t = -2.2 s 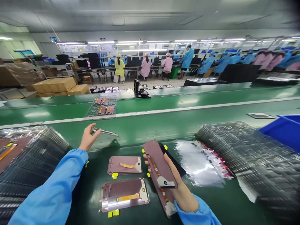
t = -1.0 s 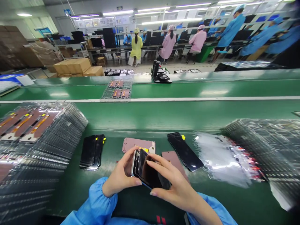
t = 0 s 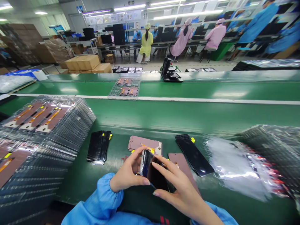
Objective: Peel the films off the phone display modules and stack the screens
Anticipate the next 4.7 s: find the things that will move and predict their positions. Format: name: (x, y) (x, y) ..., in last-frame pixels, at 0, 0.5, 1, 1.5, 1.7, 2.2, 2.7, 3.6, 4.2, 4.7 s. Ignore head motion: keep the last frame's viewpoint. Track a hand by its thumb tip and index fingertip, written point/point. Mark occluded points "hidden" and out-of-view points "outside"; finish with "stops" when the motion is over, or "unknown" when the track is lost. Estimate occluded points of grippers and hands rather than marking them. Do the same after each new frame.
phone display module with pink backing: (156, 171) (155, 173) (156, 176) (157, 178) (157, 179) (157, 171) (152, 156) (160, 143) (145, 148) hidden
black and silver phone frame: (144, 171) (144, 172) (147, 174) (151, 175) (152, 176) (160, 171) (152, 156) (163, 144) (147, 148) hidden
left hand: (149, 187)/(148, 148) (150, 188)/(149, 149) (151, 197)/(150, 151) (150, 203)/(149, 152) (149, 203)/(150, 153) (139, 156)/(147, 148) (133, 141)/(149, 143) (153, 166)/(149, 175) (139, 131)/(142, 131) unknown
right hand: (154, 191)/(152, 163) (155, 192)/(152, 165) (157, 194)/(154, 168) (158, 194)/(153, 172) (157, 196)/(153, 172) (158, 193)/(160, 156) (167, 172)/(158, 171) (177, 164)/(163, 160) (162, 163)/(152, 162) (151, 179)/(147, 170)

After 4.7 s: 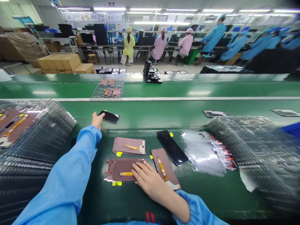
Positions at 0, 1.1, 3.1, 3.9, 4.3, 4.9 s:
phone display module with pink backing: (127, 170) (140, 179) (120, 165) (172, 146) (190, 142) (190, 140)
black and silver phone frame: (215, 114) (215, 114) (215, 114) (215, 114) (177, 109) (160, 106)
clear protective film: (125, 170) (140, 180) (212, 148) (211, 147) hidden hidden
right hand: (136, 179)/(132, 171) (148, 157)/(143, 155) (236, 148)/(227, 146) (190, 137)/(163, 147) (201, 134)/(177, 133) (199, 131)/(173, 135)

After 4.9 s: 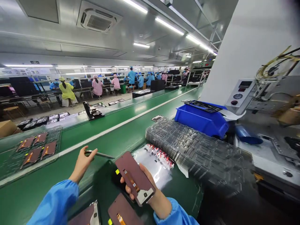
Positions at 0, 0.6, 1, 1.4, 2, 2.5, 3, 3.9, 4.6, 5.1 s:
phone display module with pink backing: (135, 178) (119, 222) outside outside outside outside outside outside outside outside
black and silver phone frame: (100, 154) outside outside outside outside outside outside outside outside outside
left hand: (97, 148)/(89, 146) outside outside outside outside outside outside outside outside outside
right hand: (138, 161)/(122, 180) outside outside outside outside outside outside outside outside outside

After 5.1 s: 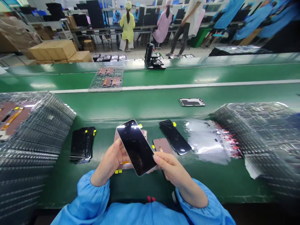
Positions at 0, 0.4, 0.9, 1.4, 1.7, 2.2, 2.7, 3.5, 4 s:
phone display module with pink backing: (137, 148) (141, 137) (134, 117) (137, 112) (71, 110) stops
black and silver phone frame: (137, 149) (141, 139) (135, 118) (137, 113) (71, 111) stops
stack of black phone screens: (82, 144) (82, 144) (82, 144) (87, 142) (87, 146) (87, 153) (71, 151) (72, 204) (76, 211)
left hand: (121, 141)/(134, 138) (141, 163)/(135, 170) (116, 146)/(105, 133) (91, 150)/(78, 142) (90, 153)/(81, 148) (89, 162)/(82, 157) (82, 157)/(81, 153) (76, 224)/(86, 178) (102, 214)/(91, 173)
right hand: (153, 156)/(147, 165) (156, 150)/(146, 153) (143, 123)/(143, 122) (140, 108)/(139, 107) (105, 141)/(106, 140) (90, 151)/(92, 152) (73, 150)/(77, 148) (59, 205)/(62, 161) outside/(56, 201)

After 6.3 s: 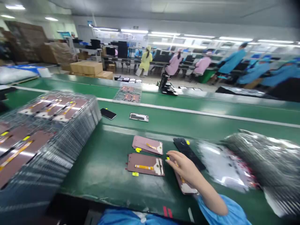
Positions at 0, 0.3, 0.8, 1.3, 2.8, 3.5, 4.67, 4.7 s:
phone display module with pink backing: (148, 145) (148, 145) (159, 140) (195, 139) (163, 156) stops
black and silver phone frame: (139, 117) (139, 117) (132, 113) (127, 110) (155, 153) (155, 154) (160, 154) (159, 153)
right hand: (168, 159)/(165, 155) (155, 152)/(151, 144) (165, 146)/(157, 141) (203, 134)/(184, 135) (162, 173)/(161, 152) (162, 174)/(162, 151) (162, 177)/(160, 153) (162, 177)/(161, 152)

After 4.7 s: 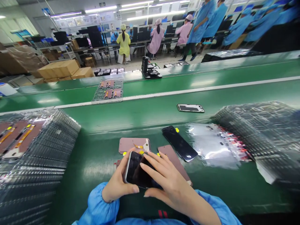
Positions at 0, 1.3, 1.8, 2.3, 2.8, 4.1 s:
phone display module with pink backing: (142, 171) (137, 162) (149, 148) (148, 146) (147, 152) (146, 154)
black and silver phone frame: (135, 171) (137, 164) (149, 149) (148, 148) (148, 153) (146, 156)
left hand: (136, 186)/(134, 150) (120, 147)/(135, 145) (146, 172)/(142, 180) (145, 170)/(142, 179) (147, 173)/(140, 182) (138, 166)/(143, 163)
right hand: (145, 194)/(140, 165) (153, 179)/(146, 175) (159, 166)/(153, 161) (160, 161)/(154, 165) (159, 163)/(151, 163) (155, 169)/(160, 180)

